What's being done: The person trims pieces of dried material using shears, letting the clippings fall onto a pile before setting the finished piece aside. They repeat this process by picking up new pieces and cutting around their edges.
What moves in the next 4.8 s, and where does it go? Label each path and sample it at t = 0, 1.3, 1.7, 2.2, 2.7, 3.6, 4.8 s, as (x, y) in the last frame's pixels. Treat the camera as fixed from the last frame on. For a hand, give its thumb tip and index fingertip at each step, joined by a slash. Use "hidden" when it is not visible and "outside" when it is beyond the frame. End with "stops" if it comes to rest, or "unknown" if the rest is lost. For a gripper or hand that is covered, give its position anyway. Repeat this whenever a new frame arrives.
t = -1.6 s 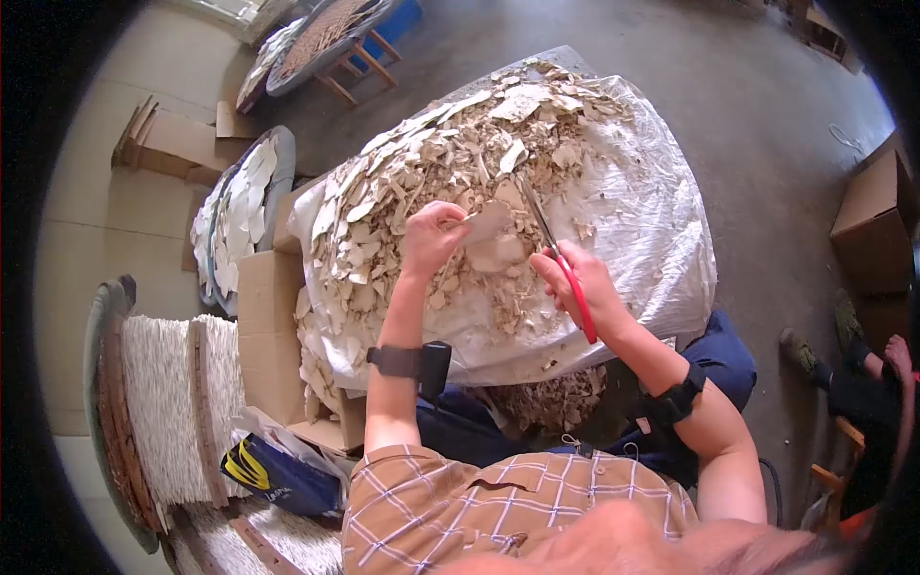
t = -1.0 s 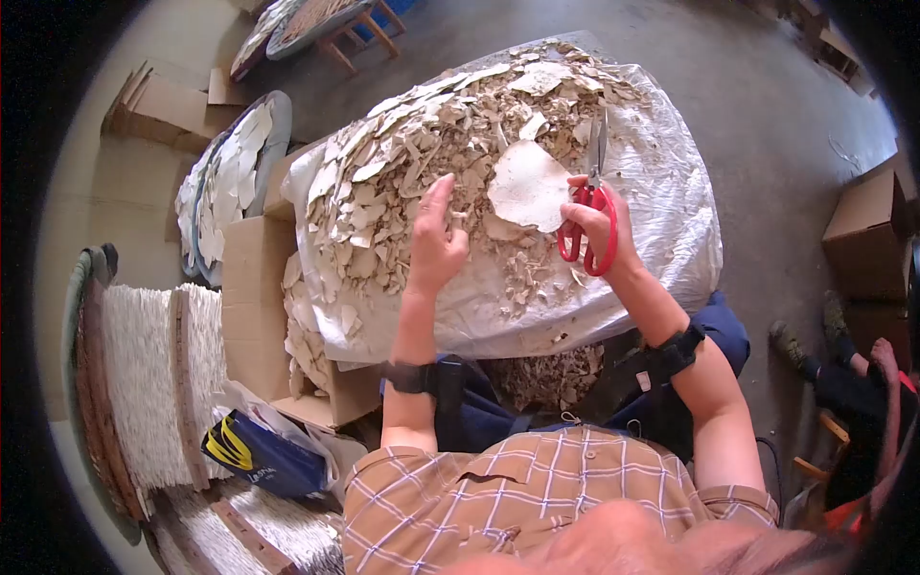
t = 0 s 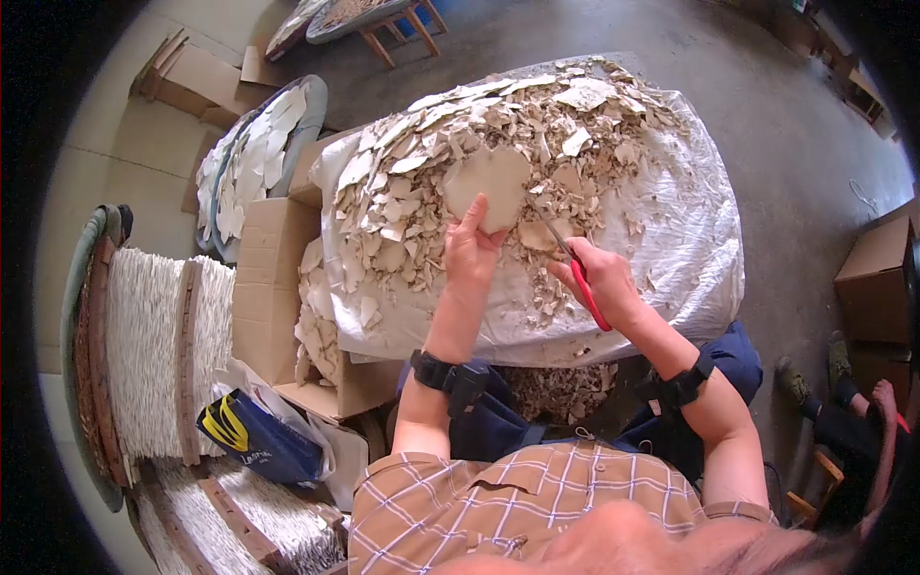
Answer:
red-handled shears: (574, 266) (600, 216) (605, 223) (584, 256) (578, 274) (567, 278) (569, 285)
notched white dried slice: (486, 188) (531, 207) (497, 196) (482, 204) (478, 220) (474, 220) (482, 228)
left hand: (479, 199)/(477, 193) (515, 208)/(512, 193) (467, 192)/(459, 183) (460, 190)/(444, 185) (469, 200)/(455, 185) (462, 196)/(451, 180) (468, 208)/(464, 184)
right hand: (552, 269)/(569, 250) (573, 235)/(580, 204) (578, 231)/(587, 219) (566, 266)/(581, 239) (562, 291)/(580, 264) (553, 297)/(570, 281) (556, 302)/(578, 288)

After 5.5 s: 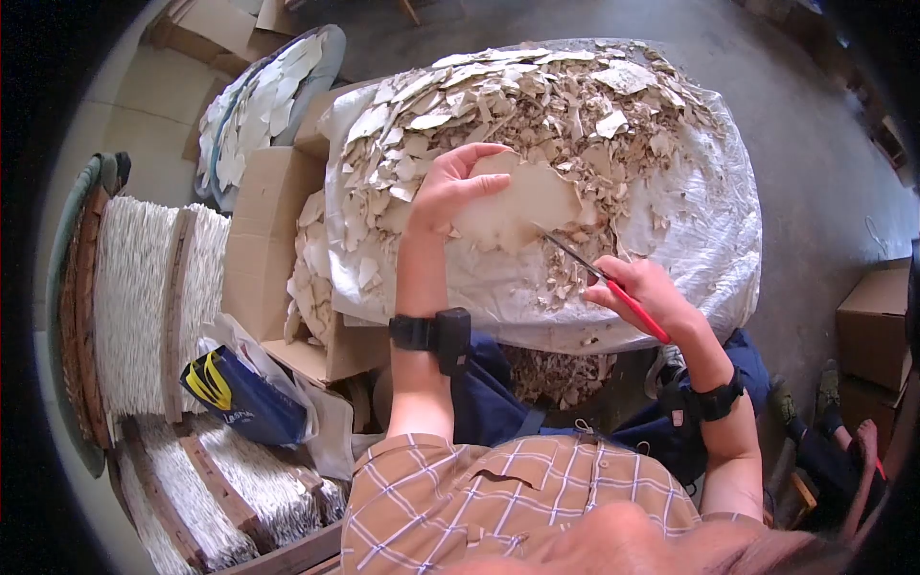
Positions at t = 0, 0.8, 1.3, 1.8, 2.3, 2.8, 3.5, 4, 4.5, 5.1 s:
red-handled shears: (604, 280) (637, 229) (618, 233) (616, 236) (618, 228) (666, 205) (652, 210) (602, 267) (604, 269) (602, 274)
notched white dried slice: (517, 201) (517, 156) (532, 179) (523, 180) (526, 157) (604, 195) (580, 180) (529, 166) (532, 172) (541, 179)
left hand: (507, 180)/(506, 151) (488, 138)/(474, 123) (509, 160)/(499, 132) (503, 164)/(495, 134) (510, 171)/(505, 167) (594, 235)/(597, 234) (557, 179)/(562, 172) (497, 159)/(484, 137) (505, 158)/(487, 126) (519, 167)/(505, 127)
right hand: (588, 296)/(614, 284) (611, 222)/(623, 211) (593, 234)/(614, 216) (596, 240)/(615, 225) (599, 234)/(622, 216) (638, 202)/(645, 185) (622, 209)/(631, 196) (591, 271)/(590, 280) (595, 275)/(593, 283) (591, 280)/(605, 298)

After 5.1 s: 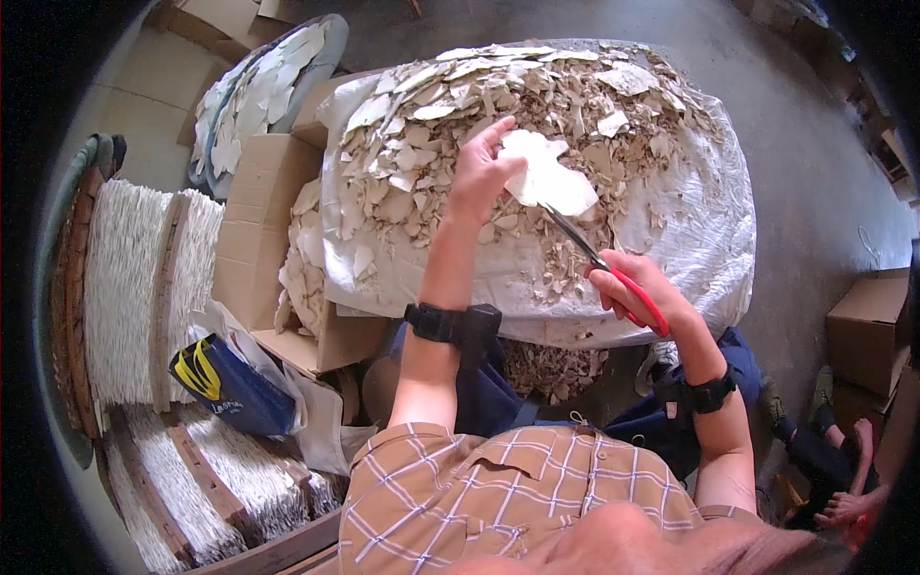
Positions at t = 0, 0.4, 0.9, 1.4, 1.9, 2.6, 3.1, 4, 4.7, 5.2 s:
red-handled shears: (602, 267) (603, 269) (599, 268) (618, 259) (602, 246) (603, 238) (636, 214) (675, 214) (658, 225) (652, 229)
notched white dried slice: (545, 172) (545, 173) (540, 170) (523, 113) (537, 118) (546, 123) (558, 135) (608, 175) (562, 216) hidden
left hand: (524, 159)/(511, 120) (525, 163)/(517, 122) (517, 158)/(508, 116) (498, 129)/(494, 117) (518, 139)/(503, 117) (535, 149)/(520, 129) (545, 155)/(510, 120) (580, 190)/(569, 150) (534, 200)/(535, 206) (338, 200)/(346, 198)
right hand: (592, 272)/(605, 291) (585, 279)/(605, 278) (587, 275)/(606, 267) (590, 251)/(609, 234) (578, 240)/(598, 226) (582, 236)/(599, 240) (609, 208)/(610, 202) (657, 211)/(650, 199) (640, 212)/(635, 200) (635, 219)/(632, 209)

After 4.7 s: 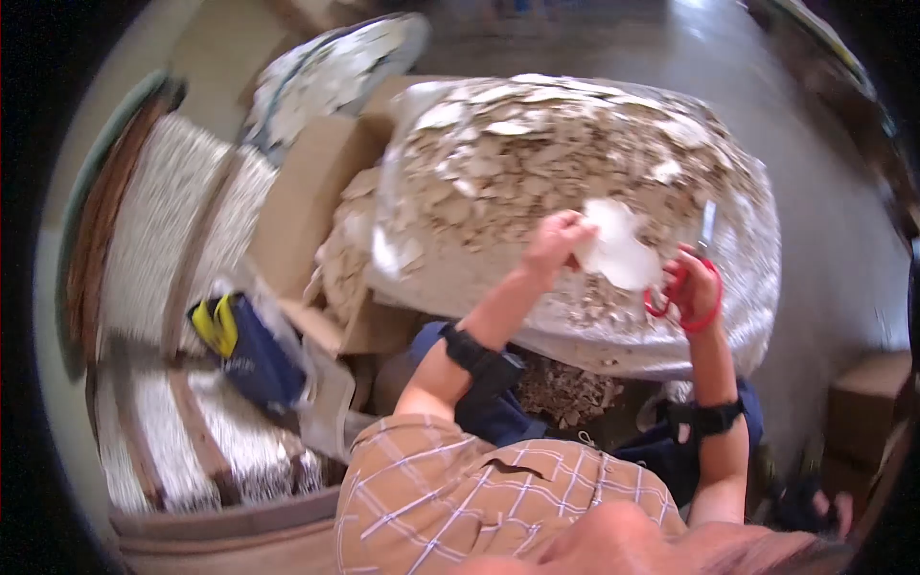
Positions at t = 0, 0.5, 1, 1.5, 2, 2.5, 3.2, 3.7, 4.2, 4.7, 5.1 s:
red-handled shears: (696, 267) (690, 270) (710, 281) (731, 283) (713, 280) (700, 279) (688, 264) (665, 272) (665, 280) (658, 294) (656, 301)
brown-spotted dried slice: hidden hidden hidden (566, 148) (561, 185) (545, 222) (636, 241) (604, 254) (604, 261) (594, 269) (591, 269)
left hand: (595, 226)/(593, 232) (409, 188)/(416, 188) (555, 172)/(566, 175) (545, 163)/(547, 165) (542, 187)/(540, 190) (516, 208)/(518, 194) (626, 214)/(631, 216) (607, 233)/(606, 232) (608, 242)/(604, 238) (604, 251)/(601, 242) (601, 252)/(596, 245)
right hand: (683, 253)/(679, 242) (678, 259)/(675, 250) (699, 275)/(693, 263) (724, 274)/(714, 264) (703, 274)/(696, 265) (689, 273)/(683, 266) (664, 269)/(670, 253) (652, 285)/(677, 261) (653, 295)/(675, 270) (643, 304)/(661, 283) (642, 303)/(662, 299)

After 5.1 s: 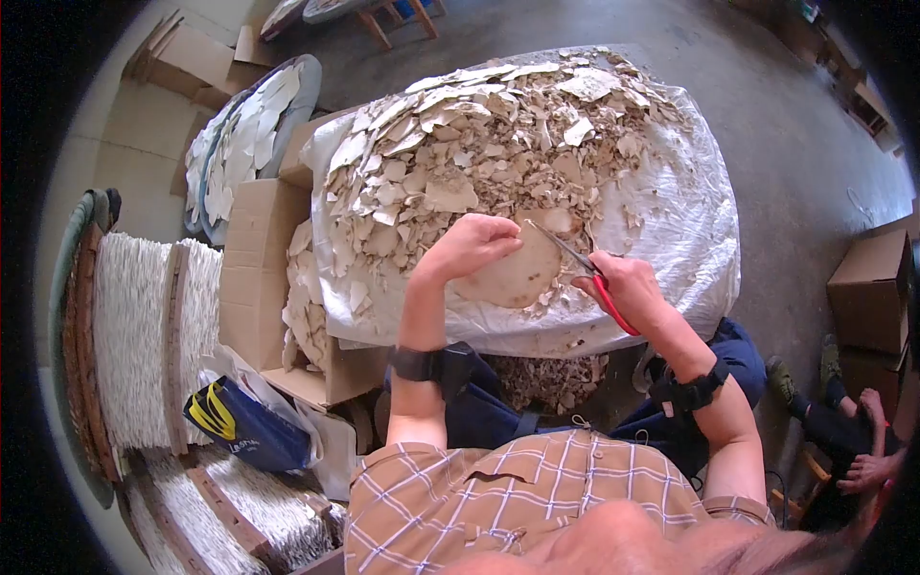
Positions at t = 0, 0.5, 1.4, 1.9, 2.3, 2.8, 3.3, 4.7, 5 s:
red-handled shears: (594, 275) (613, 268) (572, 252) (576, 255) (564, 253) (557, 254) (549, 256) stops
brown-spotted dried slice: (513, 264) (491, 226) (488, 254) (465, 211) (457, 193) (456, 188) (438, 193) (463, 205) (458, 210)
left hand: (517, 245)/(512, 239) (468, 195)/(476, 199) (466, 223)/(472, 225) (447, 203)/(441, 207) (441, 189)/(435, 194) (446, 188)/(431, 194) (430, 192)/(420, 192) (459, 201)/(451, 205) (458, 206)/(451, 202)
right hand: (578, 282)/(600, 270) (583, 267)/(601, 239) (555, 264)/(574, 246) (553, 265)/(573, 238) (542, 266)/(562, 236) (532, 260)/(554, 237) (523, 263)/(551, 254) (525, 260)/(550, 239) (526, 257)/(554, 247)

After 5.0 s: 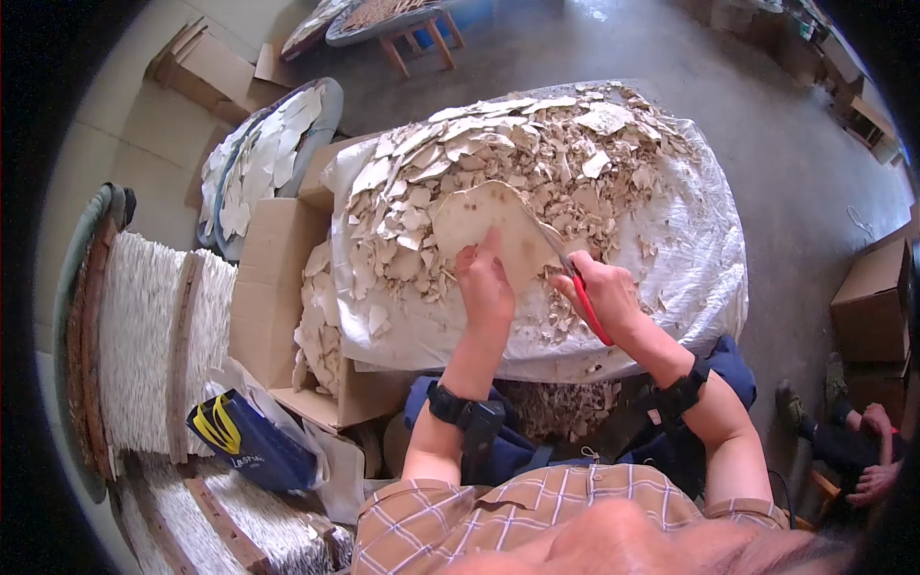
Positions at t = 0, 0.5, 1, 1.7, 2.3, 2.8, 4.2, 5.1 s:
red-handled shears: (574, 277) (597, 256) (592, 262) (597, 275) (611, 248) (592, 260) (585, 275) (592, 273)
brown-spotted dried slice: (490, 234) (471, 231) (503, 234) (505, 240) (501, 238) (487, 236) stops
left hand: (491, 231)/(484, 227) (476, 225)/(466, 234) (508, 232)/(492, 245) (509, 242)/(498, 241) (509, 241)/(503, 230) (489, 229)/(484, 232) (498, 233)/(488, 239) (502, 236)/(493, 234)
right hand: (553, 281)/(579, 272) (575, 256)/(597, 250) (572, 278)/(593, 240) (577, 282)/(599, 268) (586, 262)/(599, 239) (573, 273)/(591, 248) (569, 286)/(591, 267) (579, 289)/(595, 262)

